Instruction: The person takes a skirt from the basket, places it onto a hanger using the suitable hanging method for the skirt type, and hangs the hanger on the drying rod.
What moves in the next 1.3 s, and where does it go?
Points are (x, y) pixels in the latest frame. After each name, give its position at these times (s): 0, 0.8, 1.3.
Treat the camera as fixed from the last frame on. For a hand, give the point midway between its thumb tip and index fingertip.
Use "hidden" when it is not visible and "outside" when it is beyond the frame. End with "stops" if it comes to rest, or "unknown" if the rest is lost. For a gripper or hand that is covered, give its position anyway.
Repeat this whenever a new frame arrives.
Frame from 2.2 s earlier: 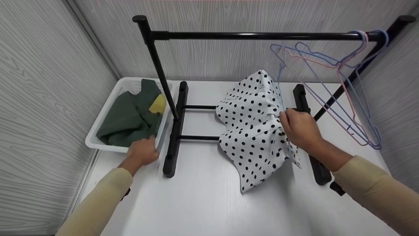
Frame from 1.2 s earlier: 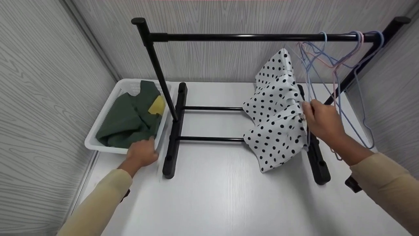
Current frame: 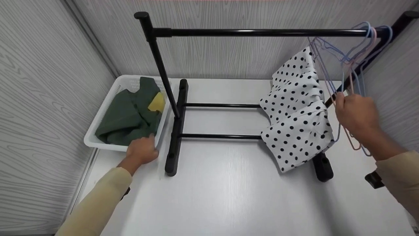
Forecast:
blue wire hanger: (360, 85) (360, 85) (368, 90)
left hand: (151, 139) (155, 140) (159, 141)
right hand: (340, 100) (366, 62) (375, 43)

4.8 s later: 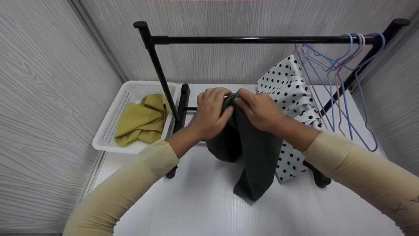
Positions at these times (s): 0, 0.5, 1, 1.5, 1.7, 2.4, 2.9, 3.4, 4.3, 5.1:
dark green skirt: (249, 144) (249, 145) (251, 143) (250, 141) (250, 141) (249, 140) (248, 137) (248, 134) (243, 149) (243, 151)
left hand: (228, 97) (225, 100) (219, 103) (217, 105) (216, 106) (209, 106) (196, 111) (192, 101) (223, 109) (226, 109)
right hand: (235, 98) (234, 97) (245, 102) (251, 104) (253, 105) (261, 104) (273, 102) (281, 102) (239, 108) (231, 107)

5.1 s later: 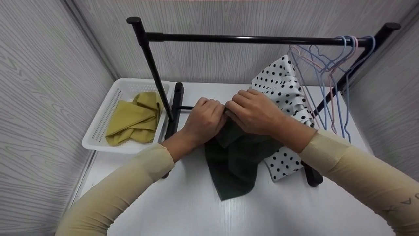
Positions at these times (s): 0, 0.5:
dark green skirt: (237, 151) (233, 142)
left hand: (221, 108) (207, 110)
right hand: (226, 106) (241, 88)

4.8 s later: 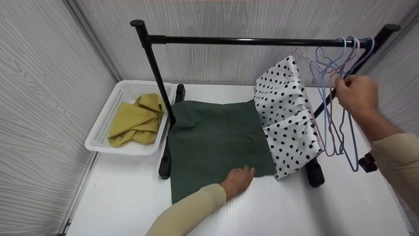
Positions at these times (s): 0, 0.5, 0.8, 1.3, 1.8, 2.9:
blue wire hanger: (344, 105) (339, 102) (334, 101) (332, 101) (332, 101) hidden
pink wire hanger: (329, 105) (329, 105) (337, 101) (328, 95) stops
right hand: (335, 81) (347, 53) (350, 43) (337, 53) (328, 75) unknown

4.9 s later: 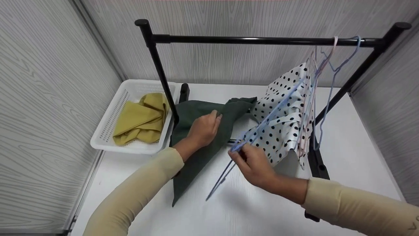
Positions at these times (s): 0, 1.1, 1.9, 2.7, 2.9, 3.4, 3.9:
dark green skirt: (203, 138) (205, 123) (204, 120) (207, 142) (211, 145) (210, 168) (211, 169)
blue wire hanger: (249, 141) (263, 116) (265, 113) (261, 132) (264, 136) (266, 140) (262, 140)
left hand: (217, 116) (200, 92) (189, 84) (248, 140) (247, 155) (233, 163) (230, 133)
right hand: (232, 150) (265, 105) (270, 98) (263, 112) (263, 116) (260, 121) (256, 120)

